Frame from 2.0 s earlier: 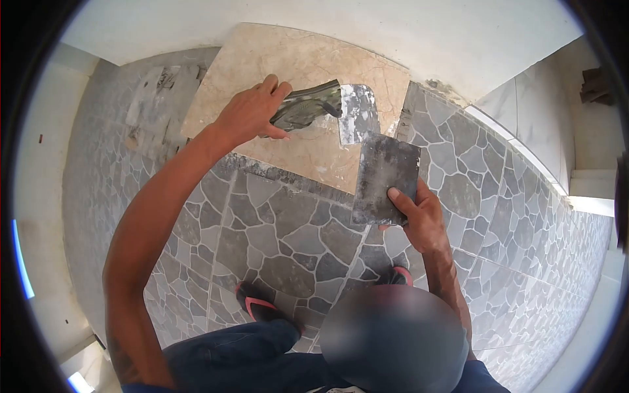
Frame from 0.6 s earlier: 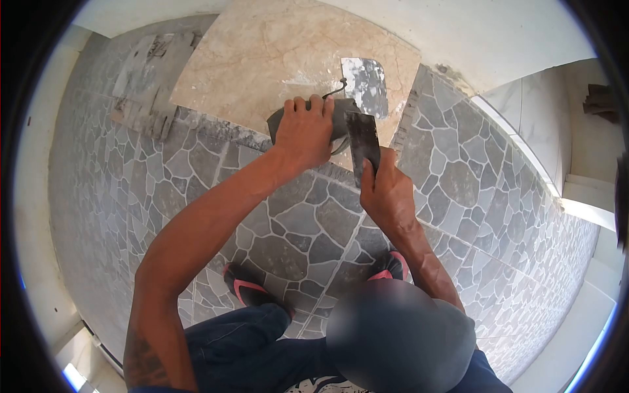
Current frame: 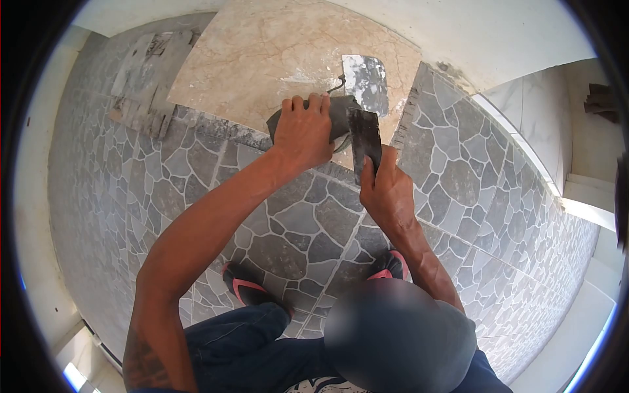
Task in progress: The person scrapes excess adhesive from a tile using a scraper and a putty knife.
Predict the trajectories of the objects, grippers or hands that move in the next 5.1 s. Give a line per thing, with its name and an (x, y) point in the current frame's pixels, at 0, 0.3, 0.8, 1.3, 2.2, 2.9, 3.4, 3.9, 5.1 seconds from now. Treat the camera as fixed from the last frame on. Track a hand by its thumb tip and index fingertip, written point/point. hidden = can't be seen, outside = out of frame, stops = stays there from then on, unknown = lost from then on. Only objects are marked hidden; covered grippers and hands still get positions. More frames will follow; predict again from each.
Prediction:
dark rectangular metal scraper: (366, 143) (365, 143) (363, 143) (363, 144) (354, 143) (353, 144) (352, 138) (345, 117) (335, 101)
left hand: (325, 140)/(323, 96) (325, 139)/(323, 96) (325, 140)/(321, 96) (325, 140)/(321, 95) (322, 140)/(315, 96) (312, 138)/(310, 99) (314, 140)/(311, 102) (314, 140)/(312, 103) (315, 134)/(315, 127)
right hand: (367, 162)/(378, 155) (367, 162)/(378, 155) (364, 165)/(376, 159) (363, 165)/(375, 161) (358, 167)/(368, 160) (356, 167)/(365, 164) (357, 164)/(363, 160) (353, 149)/(360, 146) (343, 128)/(352, 110)

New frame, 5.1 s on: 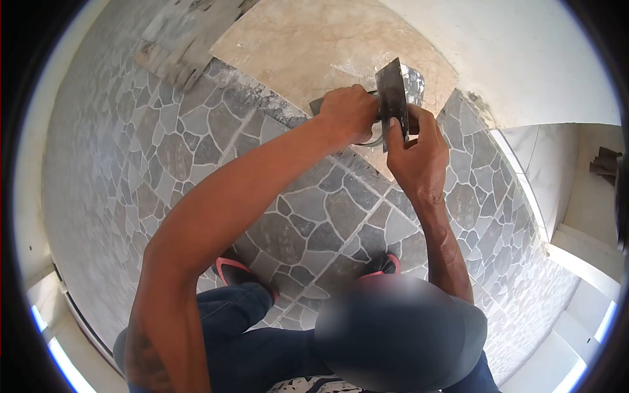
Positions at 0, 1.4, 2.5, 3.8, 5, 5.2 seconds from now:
dark rectangular metal scraper: (392, 98) (388, 100) (398, 63) (397, 70) (400, 85) (395, 71)
folded dark green abrasive sheet: (366, 108) (371, 110) (373, 94) (375, 92) stops
left hand: (357, 124)/(357, 117) (351, 121)/(354, 104) (361, 91)/(363, 78) (365, 91)/(365, 80) stops
right hand: (394, 124)/(405, 111) (382, 130)/(387, 145) (391, 92)/(395, 110) (391, 93)/(392, 108) (393, 108)/(392, 120) (392, 93)/(392, 103)

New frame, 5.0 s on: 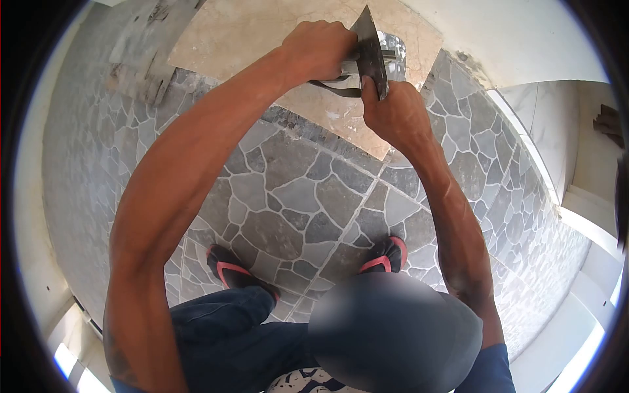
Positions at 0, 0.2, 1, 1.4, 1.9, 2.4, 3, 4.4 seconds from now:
dark rectangular metal scraper: (371, 53) (362, 39) (370, 53) (366, 48) (368, 36) (361, 41) (367, 68) (367, 80)
white-stained metal putty blade: (394, 55) (394, 55) (394, 55) (394, 55) (394, 55) (394, 55) (380, 96) hidden
right hand: (366, 80)/(369, 95) (363, 64)/(365, 75) (365, 81)/(368, 95) (363, 74)/(366, 86) (359, 66)/(372, 77) (367, 37)/(387, 28) (372, 51)/(384, 50) (371, 61)/(384, 46)

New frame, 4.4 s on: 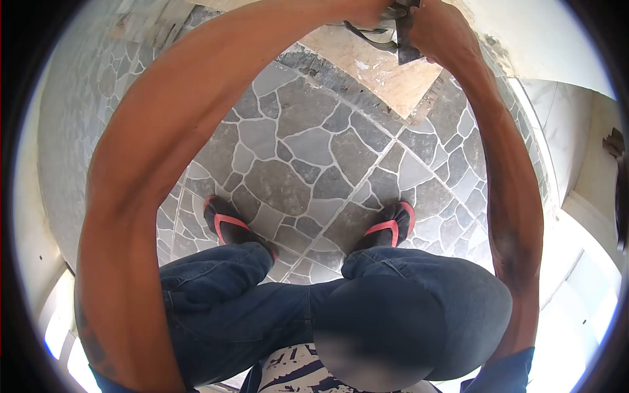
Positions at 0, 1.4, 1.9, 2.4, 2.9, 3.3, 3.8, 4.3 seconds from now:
dark rectangular metal scraper: (407, 34) (414, 33) (413, 28) (416, 31) (410, 12) outside (422, 10) outside
folded dark green abrasive sheet: (381, 25) (386, 37) (386, 28) (391, 26) (390, 34) (389, 21) (377, 17) (380, 16)
left hand: (375, 14)/(369, 5) (370, 53)/(375, 23) (376, 42)/(374, 38) (378, 42)/(378, 40) (373, 44)/(377, 37) (375, 19)/(374, 12) (377, 7)/(374, 1) (378, 6)/outside
right hand: (414, 17)/(428, 7) (413, 62)/(423, 62) (415, 41)/(429, 48) (422, 39)/(433, 45) (414, 18)/(428, 24) (411, 8)/(429, 38) (414, 33)/(427, 64) (407, 16)/(416, 40)

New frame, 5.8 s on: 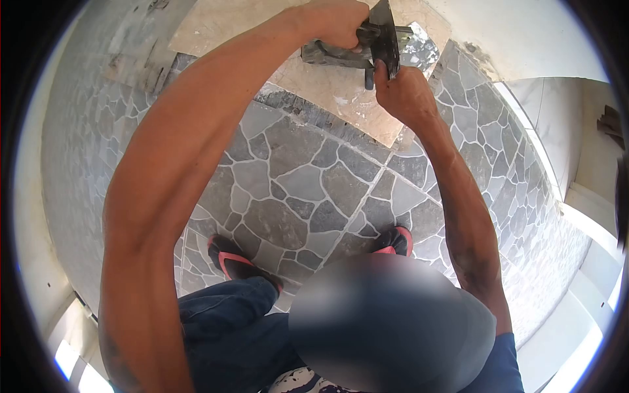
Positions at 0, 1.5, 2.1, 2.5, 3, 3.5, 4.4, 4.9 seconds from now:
dark rectangular metal scraper: (384, 38) (384, 42) (384, 33) (382, 30) stops
right hand: (377, 64)/(386, 85) (377, 71)/(383, 92) (378, 57)/(383, 77) (376, 57)/(383, 79) (373, 55)/(378, 71) (366, 49)/(380, 69) (371, 51)/(375, 69) (371, 54)/(375, 73)

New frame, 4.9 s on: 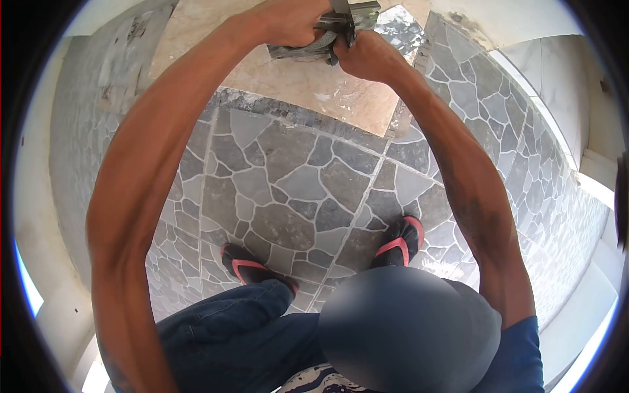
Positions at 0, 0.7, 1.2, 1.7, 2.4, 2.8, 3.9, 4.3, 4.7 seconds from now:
right hand: (340, 43)/(351, 62) (340, 49)/(346, 66) (340, 57)/(351, 75) (337, 48)/(348, 61) (333, 58)/(350, 72) (334, 55)/(350, 69) (332, 50)/(347, 60) (338, 56)/(346, 69) (332, 57)/(346, 70)

